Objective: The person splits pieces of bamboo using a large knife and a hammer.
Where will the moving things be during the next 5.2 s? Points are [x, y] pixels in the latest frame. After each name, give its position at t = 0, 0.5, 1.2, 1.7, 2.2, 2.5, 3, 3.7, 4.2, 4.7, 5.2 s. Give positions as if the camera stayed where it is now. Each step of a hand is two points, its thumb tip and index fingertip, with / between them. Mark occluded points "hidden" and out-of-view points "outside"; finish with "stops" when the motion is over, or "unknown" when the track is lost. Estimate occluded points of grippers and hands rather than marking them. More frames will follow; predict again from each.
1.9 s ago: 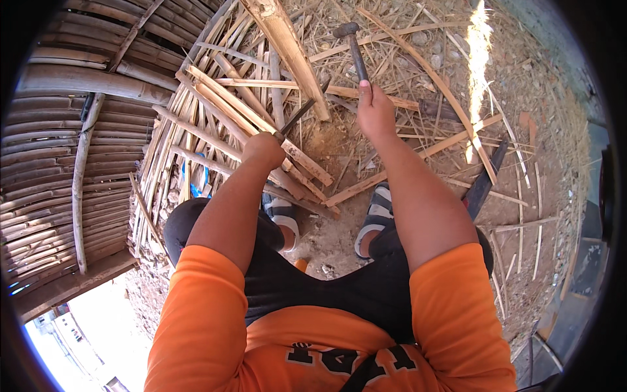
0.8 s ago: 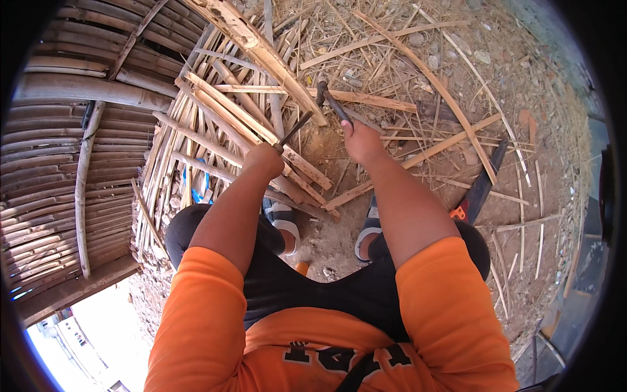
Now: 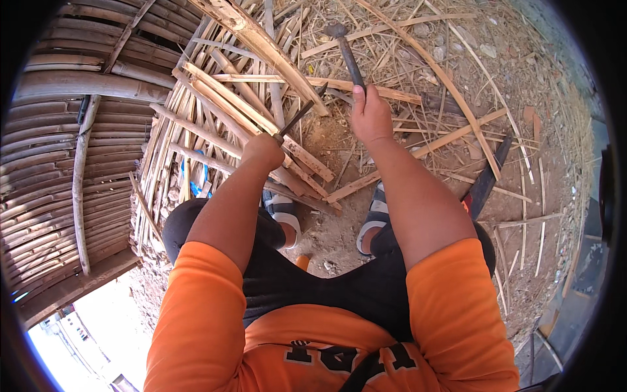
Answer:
hammer: [349, 58] [355, 74] [362, 39] [354, 59] [353, 47] [339, 87] [331, 91] [347, 58] [344, 68] [339, 81] [338, 101]
long split bamboo piece: [266, 47] [284, 47] [280, 48] [286, 52] [278, 48] [260, 45] [242, 43] [224, 41] [216, 53] [216, 56] [225, 45]
right hand: [354, 93]/[360, 103] [358, 103]/[363, 114] [362, 68]/[366, 82] [357, 92]/[361, 104] [354, 82]/[359, 95] [353, 104]/[359, 117] [344, 105]/[352, 116] [351, 85]/[357, 95] [352, 93]/[357, 105] [347, 104]/[354, 113] [350, 116]/[356, 129]

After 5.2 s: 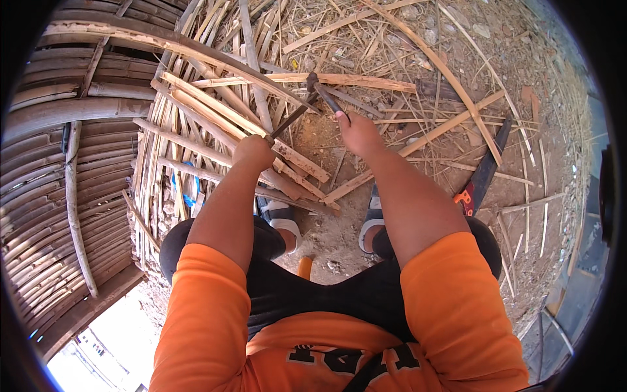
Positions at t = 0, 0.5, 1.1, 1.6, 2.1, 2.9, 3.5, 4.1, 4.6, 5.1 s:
hammer: [326, 97] [336, 85] [315, 101] [317, 120] [326, 114] [321, 114] [319, 98] [359, 81] [335, 100] [332, 111]
long split bamboo piece: [201, 51] [276, 46] [294, 47] [320, 46] [308, 42] [301, 46] [299, 48] [294, 52] [288, 60] [310, 50]
narrow tan bamboo strip: hidden [264, 39] [282, 39] [301, 47] [291, 47] [283, 52] [284, 56] [281, 54] [277, 60] [294, 51]
left hand: [264, 151]/[266, 147] [273, 140]/[274, 137] [280, 150]/[282, 142] [285, 152]/[282, 149] [282, 151]/[285, 147] [285, 153]/[281, 154] [287, 153]/[282, 154] [267, 148]/[262, 144] [261, 150]/[256, 146] [262, 148]/[261, 146]
right hand: [341, 113]/[348, 124] [353, 116]/[367, 118] [327, 132]/[340, 139] [328, 137]/[341, 143] [338, 133]/[349, 141] [335, 134]/[345, 143] [330, 129]/[341, 133] [364, 106]/[370, 121] [341, 122]/[350, 132] [340, 124]/[350, 136]

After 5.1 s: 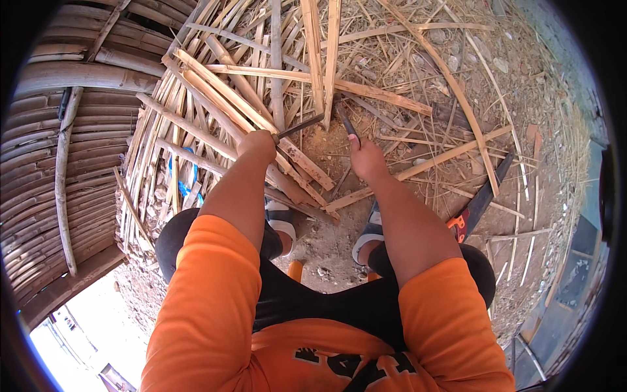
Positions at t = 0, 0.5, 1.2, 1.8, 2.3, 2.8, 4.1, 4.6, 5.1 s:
large knife with wooden handle: [299, 126] [297, 137] [252, 53] [83, 109] [66, 137] [71, 124] [83, 110] [90, 102] [94, 89]
hammer: [345, 120] [347, 112] [483, 71] [362, 144] [262, 190] [316, 121] [303, 132] [314, 139] [311, 143]
narrow tan bamboo strip: [313, 51] [308, 61] [285, 45] stops
left hand: [268, 146]/[266, 144] [269, 156]/[265, 153] [242, 115]/[228, 120] [102, 105]/[118, 118] [86, 128]/[97, 135] [95, 120]/[104, 131] [108, 112]/[116, 121] [116, 109]/[122, 122] [120, 102]/[124, 122]
right hand: [352, 134]/[358, 147] [355, 131]/[360, 141] [484, 99]/[478, 128] [377, 169]/[403, 171] [280, 201]/[296, 193] [323, 137]/[345, 139] [311, 158]/[317, 153] [310, 168]/[319, 165] [298, 172]/[309, 168]

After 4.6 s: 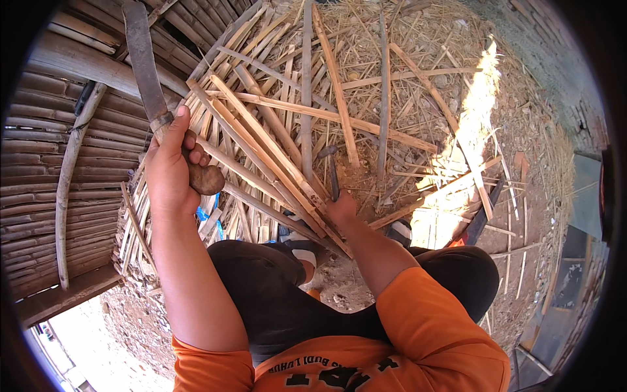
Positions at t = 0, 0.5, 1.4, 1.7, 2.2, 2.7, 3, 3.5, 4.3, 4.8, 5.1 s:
large knife with wooden handle: [151, 93] [162, 80] [164, 89] [163, 85] [148, 76] [137, 79] [140, 74] [142, 78] [164, 70] [209, 46] [266, 27]
hammer: [333, 174] [330, 177] [332, 175] [332, 177] [367, 154] [440, 87] [427, 49] [451, 1] outside outside outside
wide flat bamboo slat: [271, 145] [270, 149] [271, 143] [272, 141] [297, 127] [357, 117] [373, 100] [404, 104] [420, 145] [377, 115] [362, 109]
long pale bamboo strip: [335, 118] [335, 118] [335, 118] [335, 118] [335, 118] [368, 76] [258, 164] stops
gray bamboo strip: [307, 88] [307, 88] [307, 88] [307, 88] [307, 88] [340, 92] [194, 181] stops
left hand: [182, 110]/[183, 127] [191, 104]/[190, 126] [194, 107]/[193, 123] [194, 107]/[192, 122] [191, 95]/[189, 116] [180, 104]/[183, 118] [181, 103]/[182, 119] [182, 103]/[184, 121] [201, 107]/[199, 125] [246, 125]/[236, 131] [280, 140]/[269, 129]
right hand: [329, 201]/[337, 198] [318, 204]/[326, 201] [329, 206]/[336, 201] [333, 208]/[337, 202] [377, 188]/[381, 182] [471, 139]/[469, 129] [488, 102]/[481, 90] [517, 60]/[513, 42] [486, 60]/[487, 32] [428, 49]/[460, 34] [383, 37]/[427, 19]

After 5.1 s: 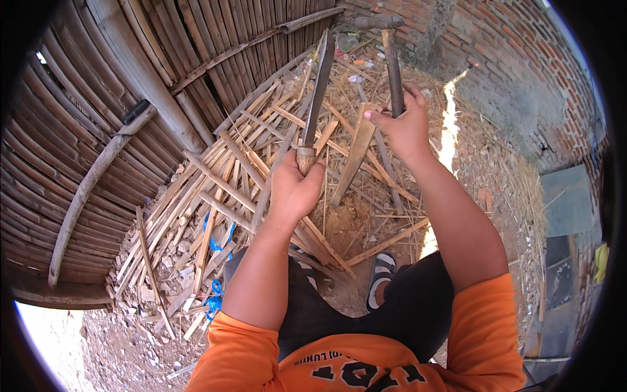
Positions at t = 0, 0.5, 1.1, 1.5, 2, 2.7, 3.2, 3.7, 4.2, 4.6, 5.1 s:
large knife with wooden handle: [316, 103] [340, 106] [346, 109] [344, 106] [341, 114] [344, 124] [348, 130] [353, 135] [360, 144] stops
hammer: [392, 64] [393, 70] [383, 73] [379, 76] [375, 77] [474, 96] [475, 137] [461, 122] [490, 99] [490, 114] [474, 124]
wide flat bamboo slat: [356, 154] [348, 150] [346, 157] [345, 158] [344, 160] [345, 169] [354, 177] [357, 182] [362, 188] stops
left hand: [319, 161]/[309, 159] [340, 170]/[326, 164] [340, 174]/[325, 164] [337, 173]/[322, 164] [331, 176]/[314, 167] [314, 182]/[292, 173] [307, 181]/[280, 171] [299, 186]/[276, 175] [303, 190]/[290, 181] [312, 192]/[293, 183] [305, 191]/[294, 183]
right hand: [369, 112]/[389, 100] [354, 114]/[378, 101] [352, 119]/[372, 113] [348, 121]/[369, 116] [347, 126]/[367, 116] [476, 141]/[488, 145] [494, 180]/[491, 176] [471, 158]/[470, 167] [489, 150]/[485, 155] [493, 159]/[487, 169] [467, 175]/[469, 184]

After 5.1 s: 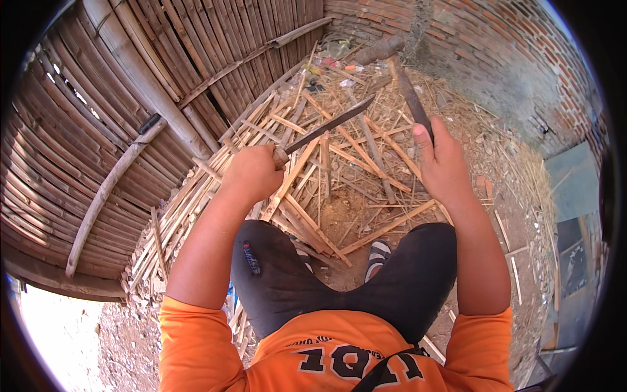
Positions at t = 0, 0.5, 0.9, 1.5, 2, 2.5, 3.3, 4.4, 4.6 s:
large knife with wooden handle: [321, 129] [323, 136] [327, 134] [320, 131] [319, 134] [318, 134] [327, 136] [334, 143] [334, 139]
hammer: [408, 92] [381, 130] [388, 132] [402, 104] [406, 105] [403, 105] [389, 118] [422, 106] [392, 141]
left hand: [276, 169]/[269, 164] [283, 171]/[273, 164] [285, 171]/[278, 165] [280, 170]/[273, 164] [281, 171]/[272, 166] [279, 172]/[271, 166] [286, 174]/[281, 168] [293, 179]/[288, 175] [293, 175]/[288, 169]
right hand: [407, 136]/[418, 147] [398, 146]/[410, 157] [398, 152]/[408, 160] [413, 133]/[422, 143] [414, 137]/[419, 148] [409, 137]/[413, 147] [401, 140]/[411, 153] [419, 142]/[424, 153] [402, 163]/[413, 173]

